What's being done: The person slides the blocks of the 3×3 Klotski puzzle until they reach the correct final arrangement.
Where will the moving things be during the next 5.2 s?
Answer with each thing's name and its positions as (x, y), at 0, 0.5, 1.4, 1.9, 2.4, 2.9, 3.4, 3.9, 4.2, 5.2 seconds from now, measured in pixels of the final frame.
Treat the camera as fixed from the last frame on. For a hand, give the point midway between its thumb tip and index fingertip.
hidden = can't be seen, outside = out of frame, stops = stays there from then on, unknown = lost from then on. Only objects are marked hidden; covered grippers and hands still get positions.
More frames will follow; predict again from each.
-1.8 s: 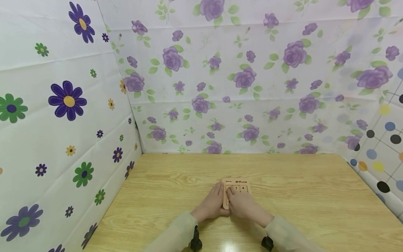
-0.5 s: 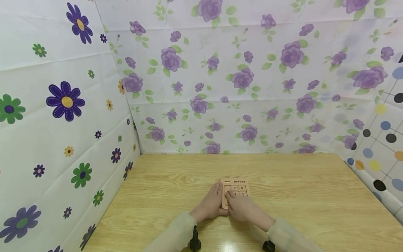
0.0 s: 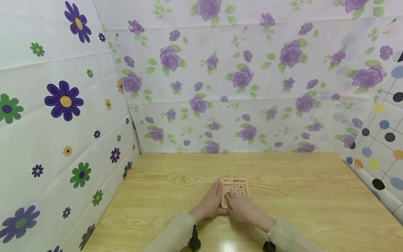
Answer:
right hand: (224, 199) (224, 200) (227, 196) (229, 194) (229, 194) (227, 194) (223, 193) (222, 193) (221, 193) (234, 191)

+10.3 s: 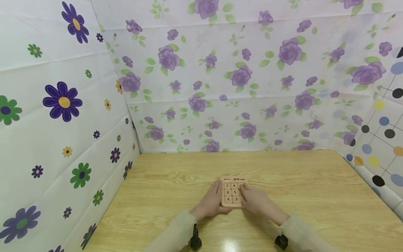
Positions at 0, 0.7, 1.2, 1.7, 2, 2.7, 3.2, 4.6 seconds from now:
right hand: (237, 189) (239, 194) (239, 198) (239, 202) (239, 201) (238, 197) (238, 197) (232, 204)

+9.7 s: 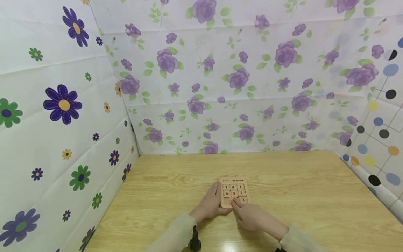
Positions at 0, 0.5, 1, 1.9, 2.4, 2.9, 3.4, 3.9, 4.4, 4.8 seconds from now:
right hand: (230, 206) (233, 205) (229, 201) (224, 199) (224, 200) (224, 202) (225, 203) (224, 205) (224, 205) (224, 201)

